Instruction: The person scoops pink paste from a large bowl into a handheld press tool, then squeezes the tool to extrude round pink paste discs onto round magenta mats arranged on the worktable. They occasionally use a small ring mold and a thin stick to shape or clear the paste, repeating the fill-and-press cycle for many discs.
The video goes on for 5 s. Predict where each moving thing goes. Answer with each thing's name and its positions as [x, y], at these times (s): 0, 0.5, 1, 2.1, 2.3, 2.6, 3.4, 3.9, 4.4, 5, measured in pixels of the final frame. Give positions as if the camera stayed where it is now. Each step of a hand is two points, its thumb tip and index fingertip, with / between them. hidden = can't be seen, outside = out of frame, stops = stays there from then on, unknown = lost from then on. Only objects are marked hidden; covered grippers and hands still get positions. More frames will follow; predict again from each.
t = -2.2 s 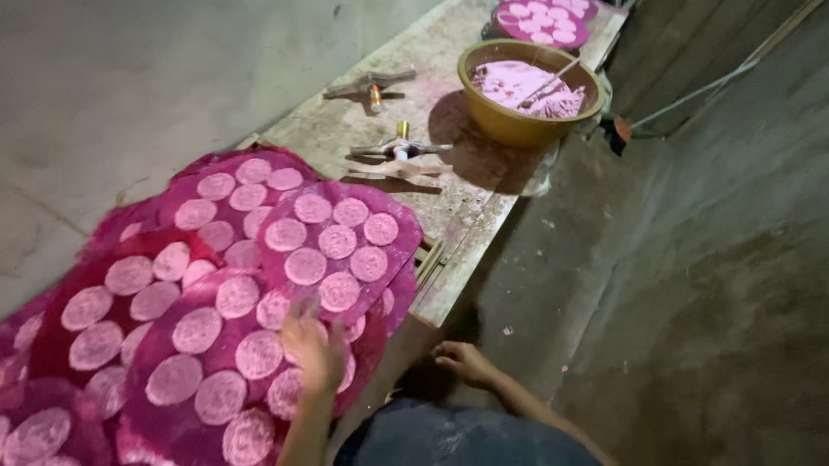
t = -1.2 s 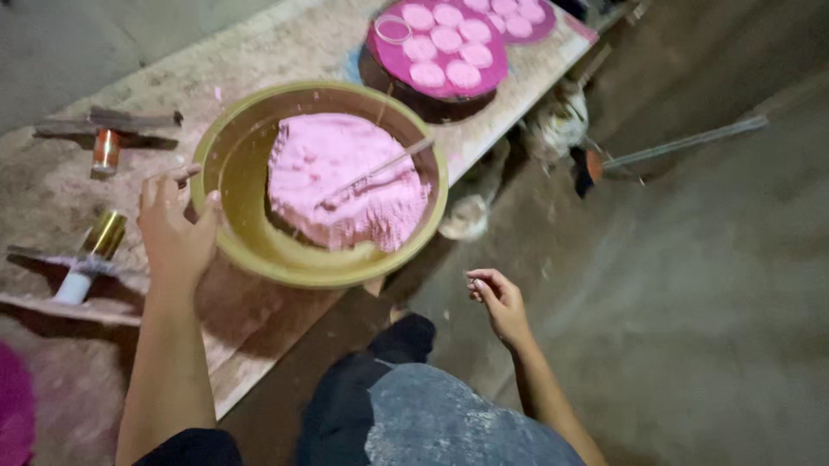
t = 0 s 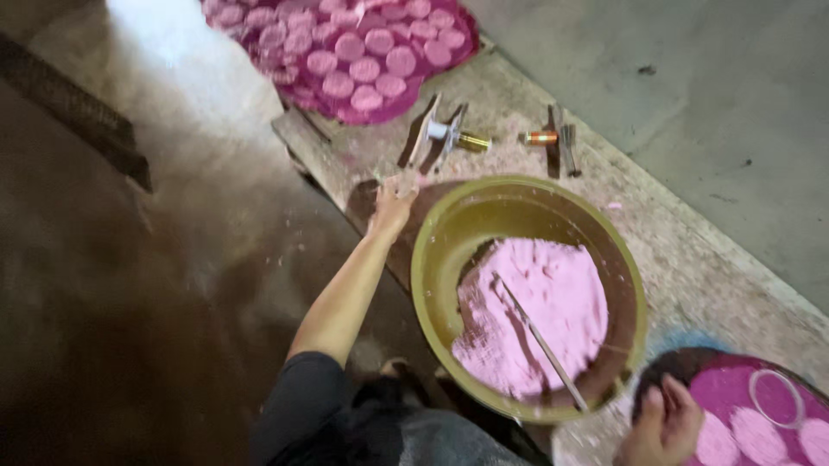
wooden-handled press with gold barrel: [443, 135] [439, 131] [557, 170] outside outside outside [762, 465] [749, 441] [754, 443] outside
round magenta mat with pink discs: [758, 421] [758, 421] outside outside stops
round woven tray lined with dark magenta mats: [749, 425] [749, 425] outside outside stops
left hand: [418, 180]/[400, 170] [422, 144]/[403, 132] [539, 184]/[528, 178] outside [759, 402]/[789, 394] [761, 396]/[811, 397] [685, 343]/[696, 351] [687, 315]/[697, 330] [695, 321]/[707, 336] outside/[685, 388]
right hand: [659, 387]/[670, 380] outside outside outside outside outside outside outside outside outside

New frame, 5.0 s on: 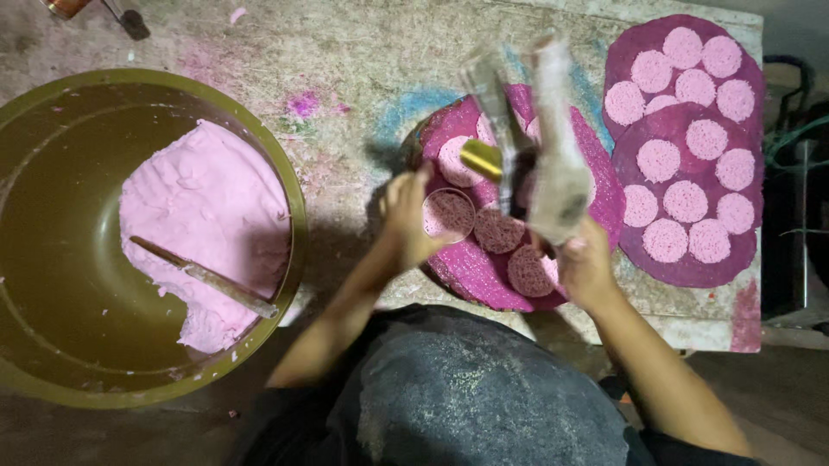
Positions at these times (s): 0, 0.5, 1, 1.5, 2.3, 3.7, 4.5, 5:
wooden-handled press with gold barrel: [534, 162] [583, 153] [341, 75] [330, 89] [330, 89] [330, 89] [333, 82] [471, 98]
small white ring mold: [448, 215] [438, 212] [356, 268] [359, 266] [359, 266] [359, 266] [361, 257] [459, 236]
round magenta mat with pink discs: [521, 197] [521, 197] [521, 197] [521, 197] [502, 189] [667, 269] [678, 276] [678, 276]
left hand: [456, 231]/[423, 162] [454, 243]/[411, 179] [385, 284]/[345, 236] [434, 232]/[419, 193] [409, 177]/[399, 164] [612, 164]/[614, 140] [346, 255]/[325, 247] [441, 220]/[431, 216]
right hand: [579, 244]/[535, 212] [601, 229]/[551, 217] [343, 122]/[383, 89] [519, 141]/[529, 120] [600, 201]/[611, 196] [746, 314]/[762, 315] [347, 127]/[367, 70] [512, 181]/[482, 147]

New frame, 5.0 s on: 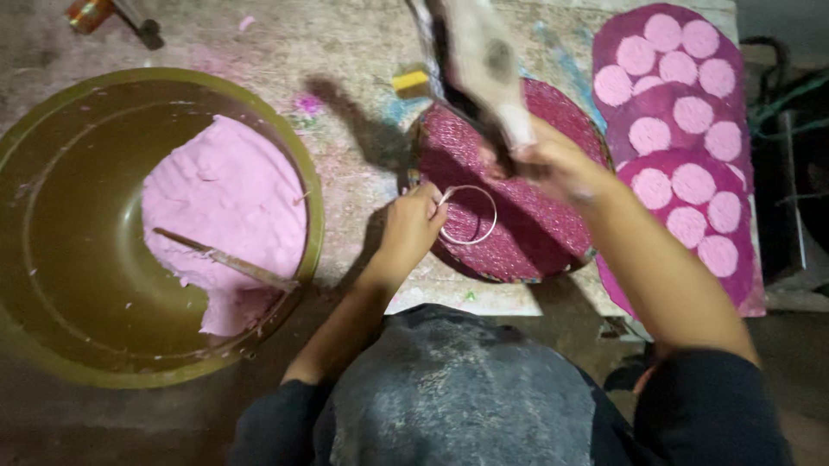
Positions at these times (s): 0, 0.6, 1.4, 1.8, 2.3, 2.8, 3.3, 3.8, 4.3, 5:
wooden-handled press with gold barrel: [473, 71] [509, 187] [494, 173] [490, 192] [470, 304] [359, 413] [255, 270] [147, 243] [105, 322] [116, 302]
thin flat scraping stick: [227, 260] [227, 260] [227, 260] [227, 260] [227, 260] [227, 260] [227, 260] [227, 260] [264, 180] [294, 273]
left hand: [448, 205]/[437, 201] [392, 105]/[430, 125] [380, 104]/[413, 128] [385, 119]/[416, 143] [488, 329]/[520, 299] [331, 372]/[339, 339] [273, 302]/[286, 292] [203, 273]/[196, 256] [131, 299]/[57, 290] [140, 285]/[66, 282]
right hand: [516, 151]/[484, 126] [566, 192]/[572, 247] [535, 187]/[547, 205] [538, 195]/[554, 221] [575, 305]/[592, 257] [487, 388]/[490, 344] [320, 203]/[282, 182] [306, 212]/[258, 201] [333, 211]/[333, 201] [347, 272]/[314, 269]

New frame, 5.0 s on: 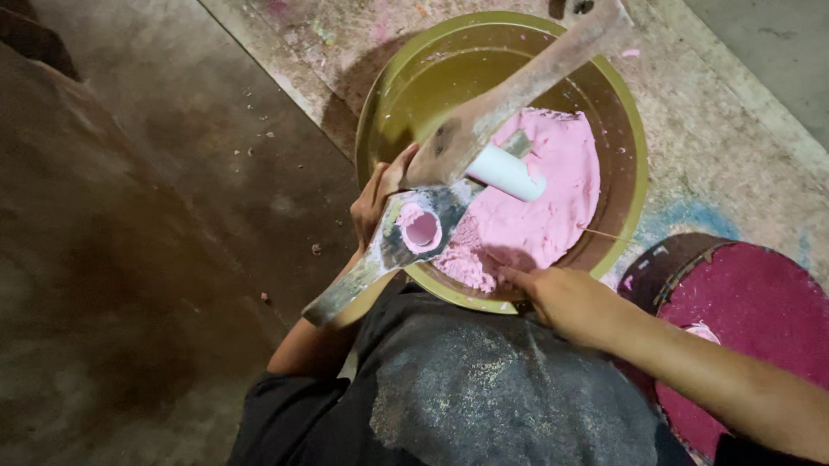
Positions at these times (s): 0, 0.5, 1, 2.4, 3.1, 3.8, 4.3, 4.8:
wooden-handled press with gold barrel: [438, 194] [479, 191] [462, 169] [478, 158] [449, 89] [597, 256] [750, 464] [794, 414]
thin flat scraping stick: [503, 263] [551, 209] [534, 200] [521, 180] [522, 153] [447, 233] stops
left hand: [431, 185]/[406, 146] [466, 206]/[472, 151] [451, 195]/[456, 146] [477, 170]/[492, 121] [460, 123]/[460, 87] [524, 267]/[531, 268] [716, 453]/[724, 419] outside
right hand: [537, 297]/[508, 269] [592, 240]/[575, 224] [601, 246]/[581, 214] [545, 226]/[537, 189] [522, 199]/[520, 169] [790, 284]/[738, 182] outside outside/[769, 441]

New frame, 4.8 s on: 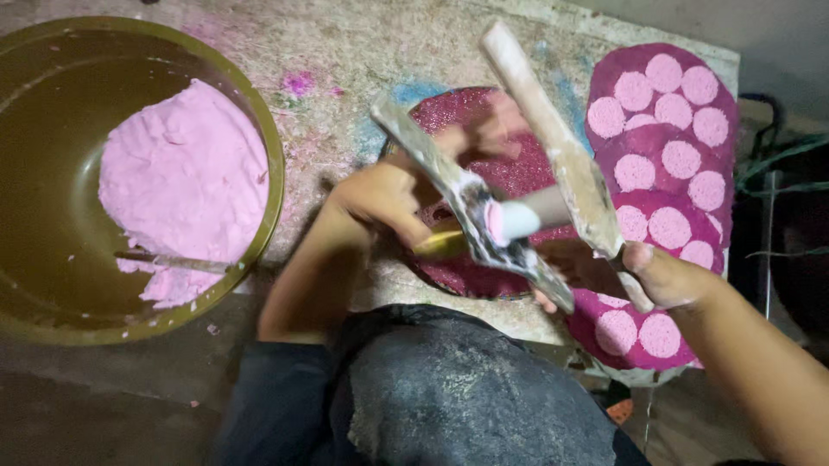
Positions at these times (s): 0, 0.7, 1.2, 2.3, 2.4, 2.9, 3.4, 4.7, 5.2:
wooden-handled press with gold barrel: [518, 217] [481, 199] [489, 194] [604, 237] [608, 236] [602, 221] [600, 243] [470, 148] [474, 149]
small white ring mold: [442, 218] [442, 218] [442, 218] [414, 190] [290, 153] [422, 149] [428, 224] [440, 170] [440, 170]
left hand: [470, 194]/[523, 152] [399, 117]/[418, 110] [411, 95]/[456, 107] [424, 225]/[380, 163] [333, 188]/[271, 146] [376, 170]/[383, 172] [423, 197]/[418, 191] [366, 63]/[386, 76] [388, 74]/[399, 89]
right hand: [624, 253]/[533, 248] [537, 234]/[527, 279] [545, 233]/[523, 260] [612, 304]/[565, 268] [615, 305]/[568, 264] [609, 291]/[568, 243] [603, 308]/[569, 268] [519, 168]/[523, 222] [510, 171]/[525, 196]

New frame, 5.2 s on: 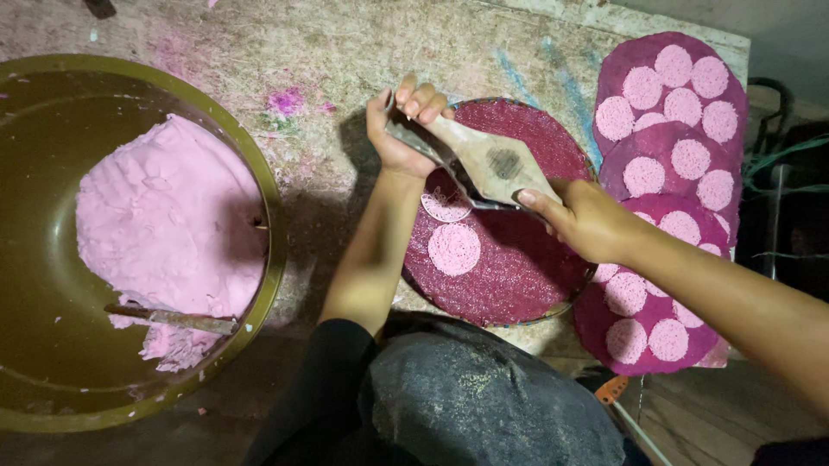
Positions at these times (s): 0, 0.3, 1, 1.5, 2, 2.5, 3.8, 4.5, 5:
wooden-handled press with gold barrel: [482, 168] [458, 160] [476, 158] [535, 137] [643, 222] [643, 226] [634, 219] [397, 62] [334, 91]
small white ring mold: [447, 195] [447, 195] [447, 195] [447, 195] [446, 192] [449, 193] [470, 142] [389, 230] [298, 259]
left hand: [385, 89]/[398, 106] [351, 70]/[373, 91] [373, 73]/[393, 88] [426, 144]/[449, 128] [429, 158]/[431, 153] [445, 203]/[437, 150] [468, 164]/[447, 91] [320, 192]/[407, 171] [282, 236]/[314, 184]
right hand: [522, 194]/[535, 212] [495, 191]/[503, 203] [510, 180]/[521, 202] [574, 211]/[539, 204] [662, 288]/[609, 253] [649, 294]/[600, 261] [645, 281]/[594, 249] [408, 115]/[440, 84] [342, 129]/[338, 97]

